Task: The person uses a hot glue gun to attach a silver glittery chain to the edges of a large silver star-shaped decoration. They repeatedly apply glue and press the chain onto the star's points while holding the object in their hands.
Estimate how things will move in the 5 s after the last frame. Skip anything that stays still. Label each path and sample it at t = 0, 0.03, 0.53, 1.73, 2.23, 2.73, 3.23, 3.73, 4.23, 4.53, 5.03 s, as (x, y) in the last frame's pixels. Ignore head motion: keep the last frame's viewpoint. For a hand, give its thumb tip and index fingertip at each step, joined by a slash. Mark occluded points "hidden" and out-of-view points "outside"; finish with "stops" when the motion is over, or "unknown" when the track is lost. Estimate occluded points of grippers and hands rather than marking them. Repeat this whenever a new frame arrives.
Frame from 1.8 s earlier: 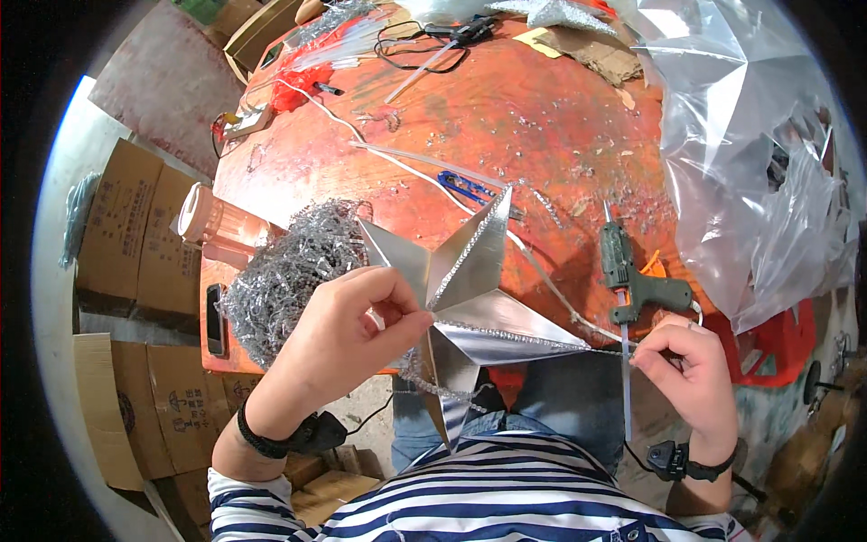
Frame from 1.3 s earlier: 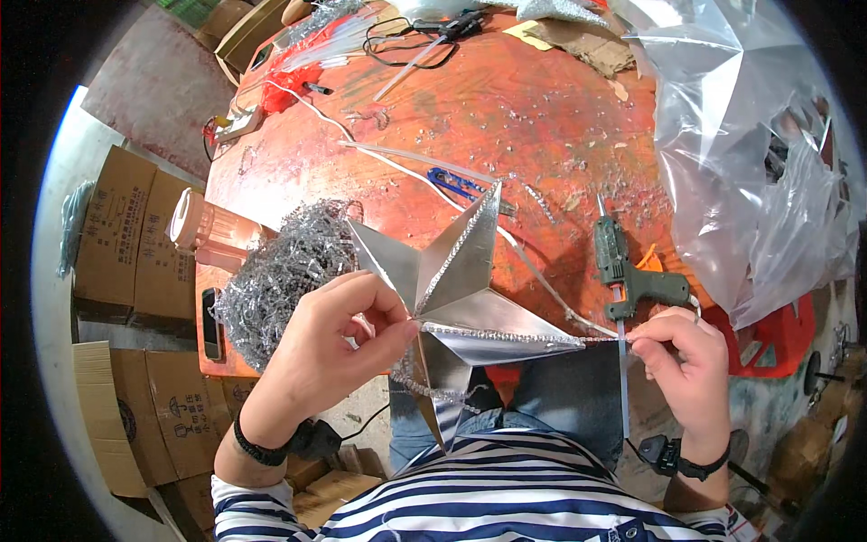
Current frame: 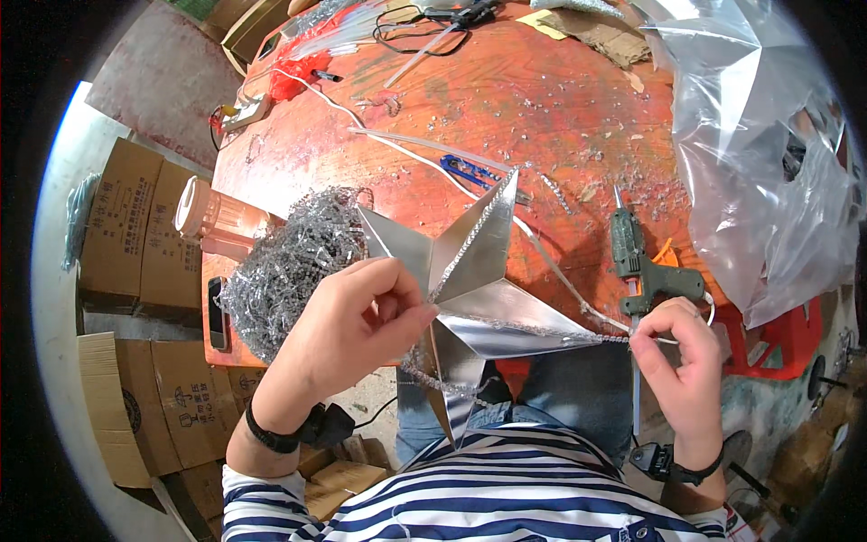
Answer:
green hot glue gun: (639, 263) (639, 263) (639, 263) (639, 263) (639, 263) (639, 263) (639, 263) (639, 263) (648, 270) (663, 293) (584, 389)
silver glittery chain strand: (519, 327) (519, 327) (518, 325) (515, 330) (516, 328) (516, 329) (520, 321) (535, 304) stops
loose silver chain length: (438, 383) (438, 383) (438, 383) (438, 383) (438, 383) (438, 383) (438, 383) (438, 383) (416, 378) (274, 267) (343, 294)
left hand: (420, 318)/(406, 316) (421, 317)/(407, 314) (424, 310)/(416, 298) (421, 309)/(412, 302) (422, 309)/(413, 302) (422, 309)/(413, 302) (363, 269)/(382, 265) (226, 339)/(266, 324) (385, 365)/(382, 353) (251, 263)/(251, 235) (357, 330)/(358, 302)
right hand: (635, 341)/(645, 340) (636, 339)/(646, 339) (633, 347)/(641, 346) (621, 347)/(636, 344) (620, 343)/(630, 342) (609, 344)/(619, 340) (609, 345)/(617, 339) (676, 296)/(676, 250) (673, 319)/(672, 266) (686, 312)/(685, 278) (572, 485)/(623, 345)

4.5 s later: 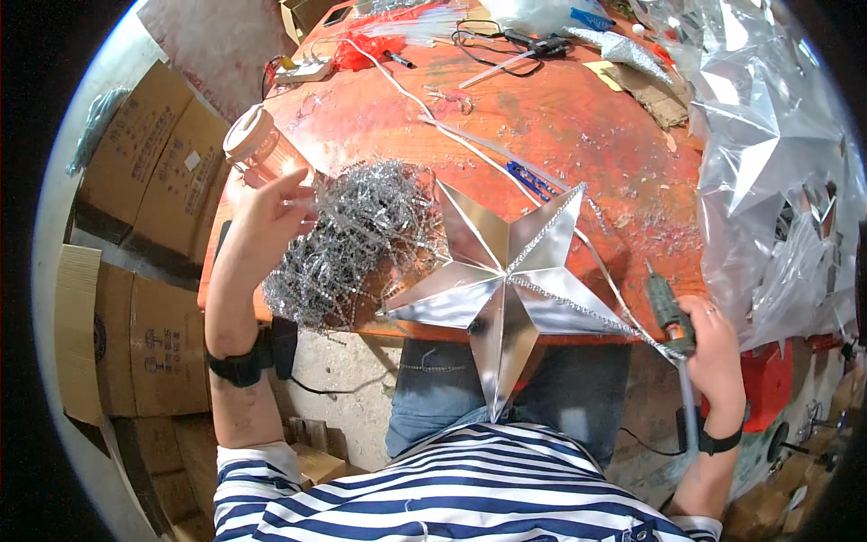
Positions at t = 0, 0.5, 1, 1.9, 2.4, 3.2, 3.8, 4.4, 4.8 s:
green hot glue gun: (669, 314) (640, 349) (598, 335) (596, 382) (587, 415) (585, 443) (692, 388) (673, 274) (670, 279)
silver glittery chain strand: (433, 367) (433, 367) (433, 367) (433, 367) (433, 367) (433, 367) (433, 367) (433, 367) (454, 382)
loose silver chain length: (332, 213) (416, 250) hidden hidden hidden hidden hidden hidden hidden
left hand: (302, 204)/(307, 178) (413, 290)/(418, 264) (352, 273)/(357, 249) (297, 267)/(327, 241) (390, 282)/(386, 238) (402, 298)/(406, 265) (417, 326)/(421, 304) (410, 380)/(403, 385) (450, 389)/(441, 382)
right hand: (684, 336)/(688, 306) (617, 441)/(656, 330) (577, 422)/(625, 323) (589, 470)/(633, 373) (576, 487)/(612, 397) (583, 510)/(616, 418) (681, 413)/(690, 377) (690, 303)/(689, 265) (708, 333)/(703, 320)

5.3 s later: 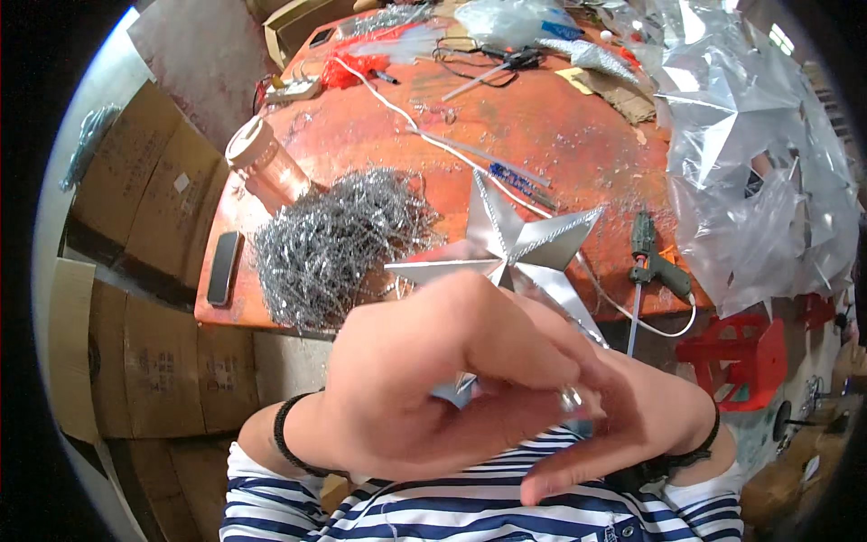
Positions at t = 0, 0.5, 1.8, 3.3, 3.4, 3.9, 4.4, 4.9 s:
silver glittery chain strand: (572, 400) (583, 340) (587, 365) (556, 323) (555, 324) (553, 322) (548, 325) (546, 325)
left hand: (556, 416)/(541, 371) (515, 323)/(524, 303) (531, 361)/(527, 358) (500, 268)/(487, 260) (501, 269)/(486, 260) (506, 260)/(495, 253) (496, 271)/(492, 256) (494, 270)/(491, 255)
right hand: (524, 483)/(480, 318) (639, 369)/(623, 375) (651, 380)/(648, 370) (614, 380)/(612, 372) (618, 384)/(617, 379) (619, 381)/(619, 377) (616, 382)/(613, 386) (611, 379)/(612, 389)

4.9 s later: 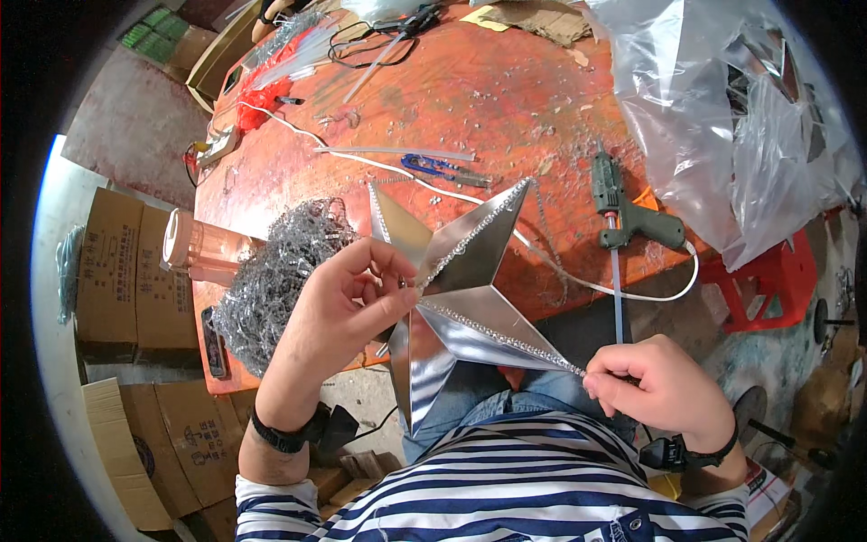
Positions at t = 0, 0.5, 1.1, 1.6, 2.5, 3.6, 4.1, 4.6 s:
large silver star: (424, 295) (423, 298) (414, 296) (437, 293) (448, 286) (437, 284) stops
green hot glue gun: (620, 209) (620, 209) (620, 209) (621, 207) (647, 259) (472, 344) (494, 367) (520, 399)
silver glittery chain strand: (499, 336) (496, 336) (514, 287) stops
left hand: (413, 297)/(408, 279) (414, 299)/(410, 279) (289, 316)/(326, 275) (477, 389)/(413, 304) (484, 386)/(450, 299) (335, 370)/(323, 358) (347, 370)/(325, 344) (346, 390)/(342, 378)
right hand: (590, 384)/(596, 390) (580, 377)/(588, 383) (636, 342)/(636, 293) (651, 245)/(645, 191) (640, 305)/(651, 241) (534, 455)/(582, 312) (552, 473)/(593, 325) (581, 491)/(611, 354)

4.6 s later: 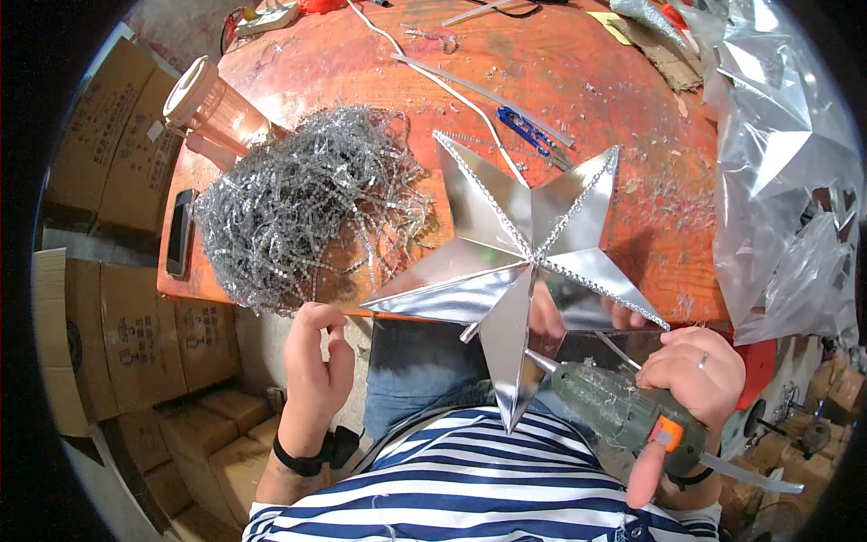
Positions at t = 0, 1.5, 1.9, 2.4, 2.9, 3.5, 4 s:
green hot glue gun: (623, 413) (626, 489) (742, 320) (673, 250) stops
silver glittery chain strand: hidden hidden hidden (456, 330) (425, 369) (477, 487) (517, 356)
left hand: (334, 337)/(338, 324) (399, 314)/(401, 263) (443, 433)/(450, 387) (431, 342)/(411, 326) (407, 407)/(397, 403) (401, 442)/(408, 430) (348, 330)/(350, 318)
right hand: (606, 504)/(657, 384) (603, 508)/(646, 436) (707, 332)/(740, 291) (683, 279)/(689, 238) (719, 373)/(722, 356) (505, 532)/(459, 464) (721, 360)/(665, 367)

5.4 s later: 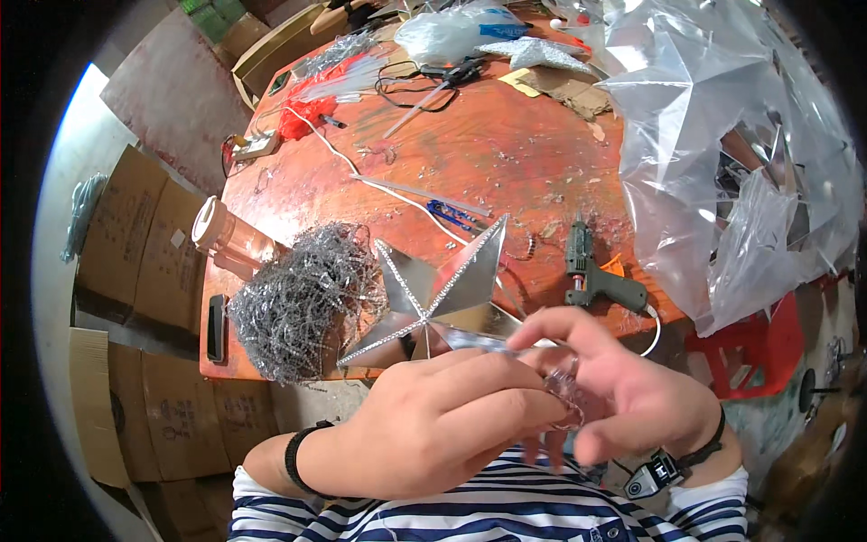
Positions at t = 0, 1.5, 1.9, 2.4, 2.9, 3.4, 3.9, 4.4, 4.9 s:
silver glittery chain strand: (566, 393) (528, 386) (495, 377) (491, 350) (490, 347) (493, 344) (491, 343) (498, 348) (503, 348)
left hand: (529, 430)/(548, 409) (473, 388)/(476, 391) (430, 367)/(417, 360) (423, 331)/(415, 328) (422, 320)/(416, 317) (437, 377)/(428, 324) (410, 322)/(414, 294) (419, 325)/(412, 285) (418, 325)/(417, 295)
right hand: (575, 453)/(519, 351) (588, 391)/(586, 391) (559, 396)/(558, 394) (554, 382)/(557, 379) (549, 377)/(552, 373) (556, 376)/(561, 373) (555, 376)/(561, 373) (571, 381)/(580, 376) (585, 369)/(594, 371)

